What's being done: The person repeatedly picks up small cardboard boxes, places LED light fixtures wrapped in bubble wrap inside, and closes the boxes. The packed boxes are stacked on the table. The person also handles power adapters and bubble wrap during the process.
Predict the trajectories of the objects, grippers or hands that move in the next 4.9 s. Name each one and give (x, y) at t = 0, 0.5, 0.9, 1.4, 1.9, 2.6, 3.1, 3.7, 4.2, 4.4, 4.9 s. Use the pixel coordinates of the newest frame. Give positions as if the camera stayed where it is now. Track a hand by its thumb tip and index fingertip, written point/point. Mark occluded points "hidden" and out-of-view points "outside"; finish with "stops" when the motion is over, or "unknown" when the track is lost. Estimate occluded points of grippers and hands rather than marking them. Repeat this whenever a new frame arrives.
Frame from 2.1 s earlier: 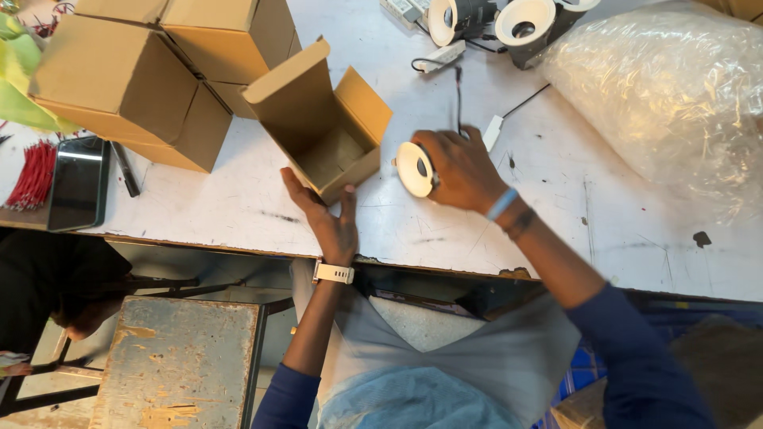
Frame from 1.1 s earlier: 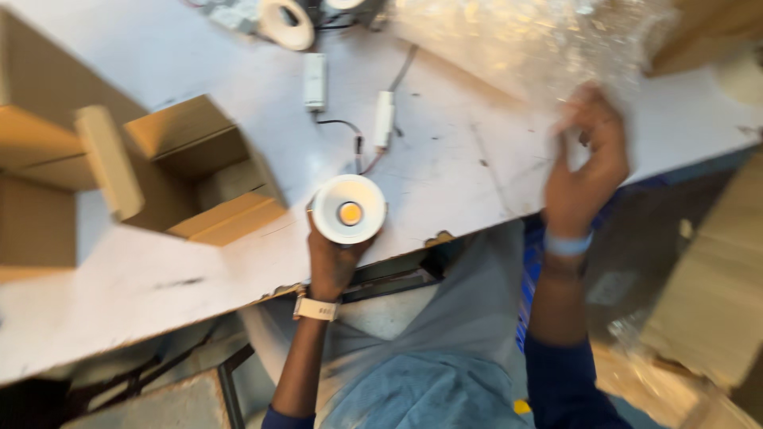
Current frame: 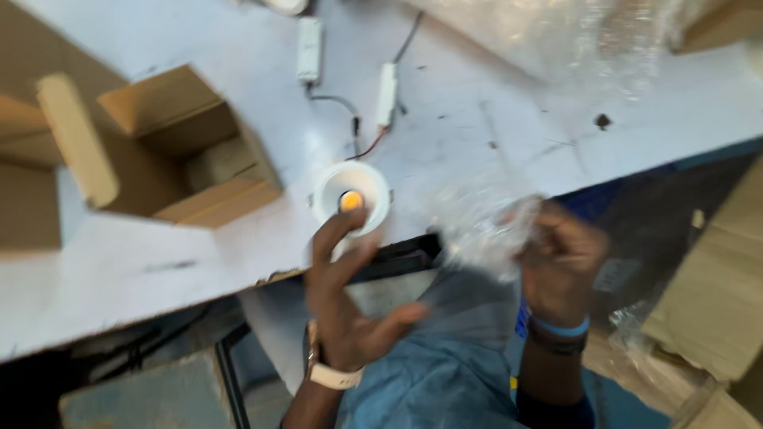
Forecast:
small cardboard box: (185, 155) (185, 155) (185, 155) (185, 155) (185, 155) (185, 155) (185, 155) (185, 155) (223, 184) (222, 190) (217, 180)
white LED downlight: (351, 199) (351, 199) (351, 199) (351, 199) (365, 185) (376, 247) (294, 236) (466, 95) (293, 227) (326, 51) (306, 67)
small clear plastic bag: (483, 226) (426, 299) (348, 301) (395, 297) (376, 185) (387, 230) (290, 238) (451, 89) (301, 234) (340, 77) (312, 83)
left hand: (417, 306)/(365, 248) (356, 335)/(374, 299) (331, 263)/(358, 235) (344, 256)/(348, 257) (321, 190)/(319, 175) (393, 237)/(386, 211) (350, 240)/(328, 219) (248, 153)/(172, 142) (213, 215)/(149, 154) (200, 216)/(139, 156) (201, 206)/(130, 148)
right hand: (512, 236)/(519, 214) (450, 216)/(445, 224) (390, 243)/(393, 234) (425, 204)/(416, 214) (366, 146)/(371, 143) (363, 135)/(382, 123) (311, 285)/(306, 208) (450, 130)/(473, 76) (324, 249)/(287, 146) (361, 97)/(348, 3) (385, 27)/outside

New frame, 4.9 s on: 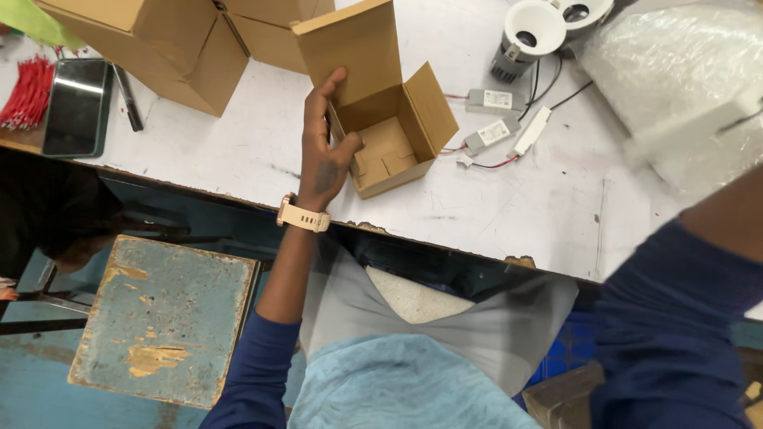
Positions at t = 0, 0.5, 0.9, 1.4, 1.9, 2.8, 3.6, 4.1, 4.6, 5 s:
small cardboard box: (381, 131) (412, 141) (427, 142) (439, 140) (437, 140) (438, 151) (431, 144) stops
white LED downlight: (553, 83) (529, 89) (428, 123) (430, 145) (421, 153) (427, 168) stops
white LED power adapter: (496, 74) (496, 74) (496, 74) (496, 74) (496, 74) (481, 213) (430, 115) (433, 127) (436, 136) (436, 136)
small clear plastic bag: (540, 103) (515, 101) (421, 126) (423, 144) (413, 151) (424, 167) stops
left hand: (356, 144)/(340, 74) (364, 119)/(368, 68) (374, 121)/(375, 67) (383, 127)/(373, 86) (389, 121)/(402, 86) (396, 123)/(400, 109) (400, 140)/(401, 52) (395, 138)/(401, 56) (398, 140)/(394, 62) (402, 140)/(391, 66)
right hand: (621, 82)/(665, 17) (481, 170)/(497, 86) (434, 168)/(447, 108) (458, 161)/(440, 112) (458, 158)/(424, 122) (487, 227)/(488, 194) (419, 102)/(442, 81) (442, 138)/(440, 134) (481, 71)/(486, 64) (474, 68)/(485, 50)

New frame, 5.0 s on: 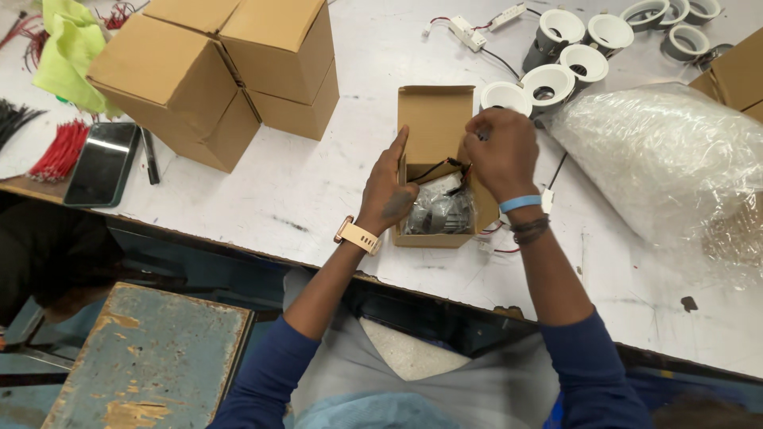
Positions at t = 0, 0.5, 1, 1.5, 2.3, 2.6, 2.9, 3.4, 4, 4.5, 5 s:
small cardboard box: (435, 191) (433, 191) (436, 186) (442, 200) (455, 190) (458, 190) (457, 188) (452, 193) (282, 147) (289, 134) (289, 134)
left hand: (411, 189)/(403, 126) (413, 189)/(404, 126) (407, 159)/(412, 132) (446, 179)/(409, 127) (442, 231)/(436, 194) (442, 227)/(443, 208) (440, 243)/(443, 214) (441, 240)/(433, 179) (314, 181)/(255, 151) (347, 184)/(270, 163) (448, 259)/(442, 236)
right hand: (474, 130)/(483, 116) (451, 176)/(440, 159) (456, 194)/(438, 173) (453, 185)/(448, 174) (491, 209)/(502, 204) (491, 210)/(502, 201) (481, 211)/(494, 202) (477, 230)/(495, 209) (464, 251)/(475, 242) (467, 245)/(473, 240) (661, 237)/(689, 234)

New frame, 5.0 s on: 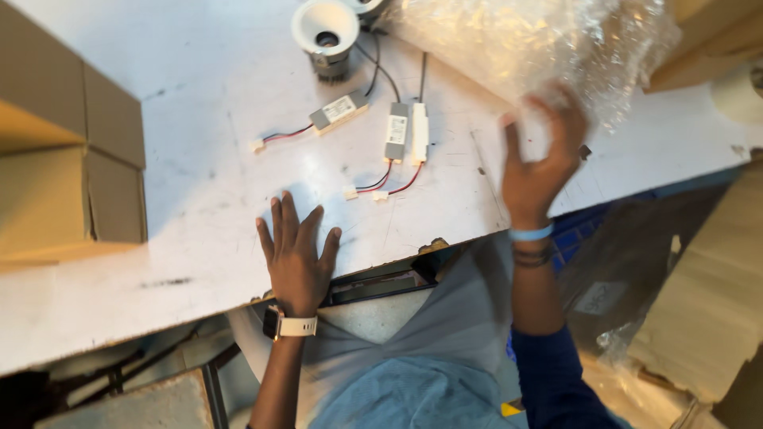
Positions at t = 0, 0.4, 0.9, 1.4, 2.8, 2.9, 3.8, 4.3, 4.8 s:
white LED downlight: (325, 36) (325, 36) (325, 36) (299, 54) (292, 141) (292, 141) (313, 145) (295, 191) (318, 139)
grey LED power adapter: (340, 111) (340, 111) (341, 107) (229, 222) (246, 140) stops
small clear plastic bag: hidden hidden (595, 68) (667, 74) (328, 235) (315, 232) (322, 154) (285, 177) (319, 143)
left hand: (336, 233)/(318, 212) (350, 224)/(324, 179) (357, 115)/(336, 94) (238, 232)/(223, 215) (268, 221)/(285, 221) (209, 190)/(239, 207) (290, 148)/(277, 133) (228, 121)/(251, 131) (171, 111)/(153, 113)
right hand: (504, 114)/(525, 100) (584, 68)/(590, 50) (605, 41)/(591, 31) (743, 85)/(741, 82) (318, 163)/(315, 151) (318, 200)/(312, 188) (322, 121)/(326, 108) (325, 83)/(332, 83) (303, 127)/(306, 98)

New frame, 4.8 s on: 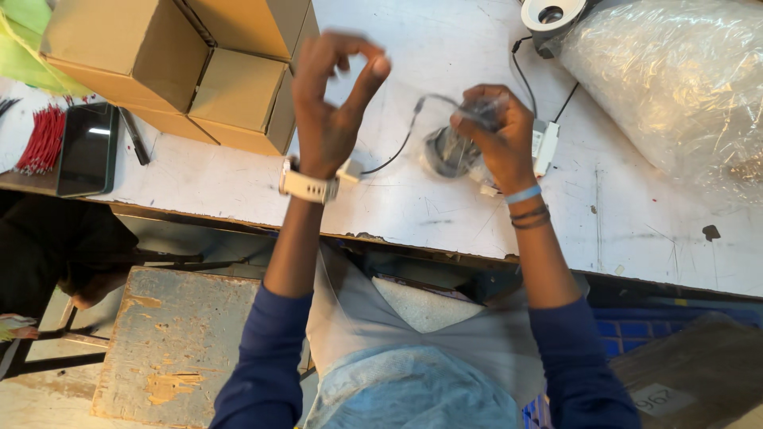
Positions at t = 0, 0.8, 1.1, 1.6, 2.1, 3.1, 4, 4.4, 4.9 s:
white LED downlight: (463, 137) (499, 104) (509, 103) stops
small clear plastic bag: (463, 141) (498, 93) (507, 86) stops
small cardboard box: hidden hidden hidden hidden hidden (409, 180) (433, 225) (424, 230) (419, 227)
left hand: (386, 68)/(372, 64) (427, 204)/(431, 185) (430, 200)/(430, 186) (427, 209)/(428, 194) (418, 194)/(417, 179) (456, 217)/(460, 170) (456, 223)/(442, 173) (457, 200)/(429, 180) (442, 185)/(416, 180)
right hand: (457, 122)/(470, 98) (485, 70)/(517, 48) (665, 219)/(703, 204) unknown

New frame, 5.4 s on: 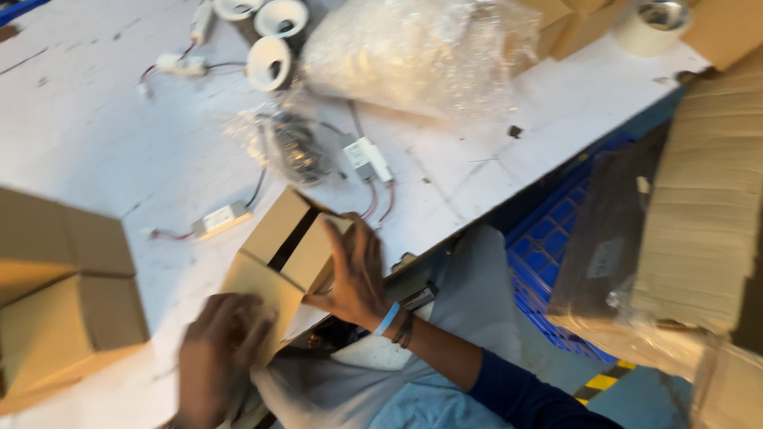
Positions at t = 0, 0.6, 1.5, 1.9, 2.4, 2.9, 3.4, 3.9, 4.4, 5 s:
white LED downlight: (293, 148) (293, 148) (293, 148) (283, 133) (262, 38) (167, 256) (208, 283) (221, 280) (241, 274) (244, 278)
grey LED power adapter: (222, 219) (222, 219) (222, 219) (222, 219) (222, 219) hidden hidden hidden hidden (233, 158)
small clear plastic bag: (281, 142) (281, 142) (281, 142) (272, 111) (264, 62) (155, 266) (203, 292) (215, 288) (241, 274) (244, 277)
small cardboard box: (292, 253) (206, 261) (213, 269) (204, 274) (207, 274) (209, 271) (224, 261) (223, 261) (219, 269) (223, 270)
left hand: (268, 320)/(254, 309) (232, 268)/(177, 256) (146, 328)/(130, 303) (131, 331)/(115, 310) (251, 311)/(181, 279) (256, 300)/(172, 276) (265, 305)/(198, 272) (261, 307)/(171, 272) (222, 290)/(208, 264) (230, 294)/(217, 275)
right hand: (297, 296)/(330, 217) (220, 257)/(202, 209) (265, 174)/(241, 173) (295, 133)/(262, 133) (266, 32)/outside (204, 294)/(129, 231) (242, 301)/(175, 283) (240, 284)/(198, 280) (254, 200)/(239, 191) (260, 173)/(250, 149)

